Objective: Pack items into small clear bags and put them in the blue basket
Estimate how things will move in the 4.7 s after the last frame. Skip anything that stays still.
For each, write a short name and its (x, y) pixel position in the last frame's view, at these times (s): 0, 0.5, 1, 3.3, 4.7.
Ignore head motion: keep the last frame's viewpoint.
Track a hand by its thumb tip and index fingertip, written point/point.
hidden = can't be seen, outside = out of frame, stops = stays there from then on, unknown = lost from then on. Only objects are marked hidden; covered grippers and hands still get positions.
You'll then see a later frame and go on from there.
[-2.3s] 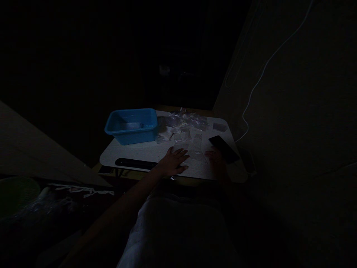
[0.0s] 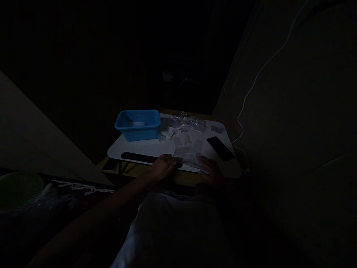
left hand: (176, 162)/(182, 160) (179, 168)/(183, 163) (180, 166)/(184, 155) (175, 149)/(176, 151) (176, 156)/(175, 149)
right hand: (200, 171)/(197, 160) (198, 170)/(202, 161) (200, 170)/(202, 164) (203, 142)/(199, 145) unknown

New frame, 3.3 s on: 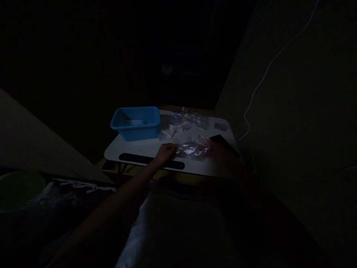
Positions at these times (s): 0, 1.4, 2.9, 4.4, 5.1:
left hand: (176, 149)/(177, 151) (177, 155)/(177, 148) (194, 161)/(194, 152) (187, 155)/(185, 145) (187, 157)/(179, 145)

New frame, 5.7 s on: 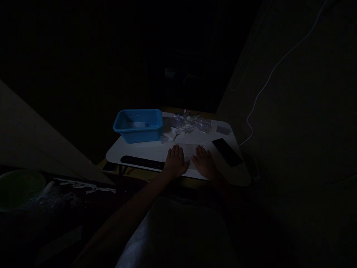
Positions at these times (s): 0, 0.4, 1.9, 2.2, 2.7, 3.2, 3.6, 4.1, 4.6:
clear plastic glove: (189, 155) (187, 155) (188, 155) (190, 156) (191, 153) (190, 152) (198, 151) (197, 154) (192, 157)
left hand: (189, 161)/(181, 148) (182, 158)/(177, 148) (180, 169)/(186, 165) (180, 169)/(183, 168) (178, 157)/(183, 152) (183, 152)/(186, 151) (186, 151)/(186, 150) (188, 153)/(188, 153) (183, 150)/(184, 149)
right hand: (192, 157)/(195, 148) (193, 156)/(198, 148) (195, 154)/(198, 146) (201, 155)/(199, 147) (199, 161)/(195, 161) (196, 154)/(194, 153) (202, 151)/(203, 153) (205, 149)/(206, 149) (202, 153)/(203, 156)

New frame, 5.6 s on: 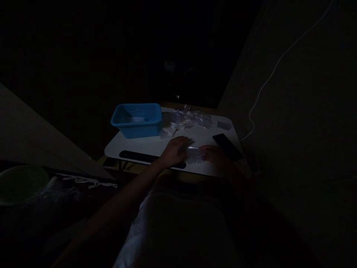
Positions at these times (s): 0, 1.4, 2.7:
left hand: (186, 154)/(191, 141) (183, 156)/(188, 153) (201, 155)/(198, 147)
right hand: (204, 150)/(200, 150) (204, 151)/(202, 142) (192, 163)/(194, 148)

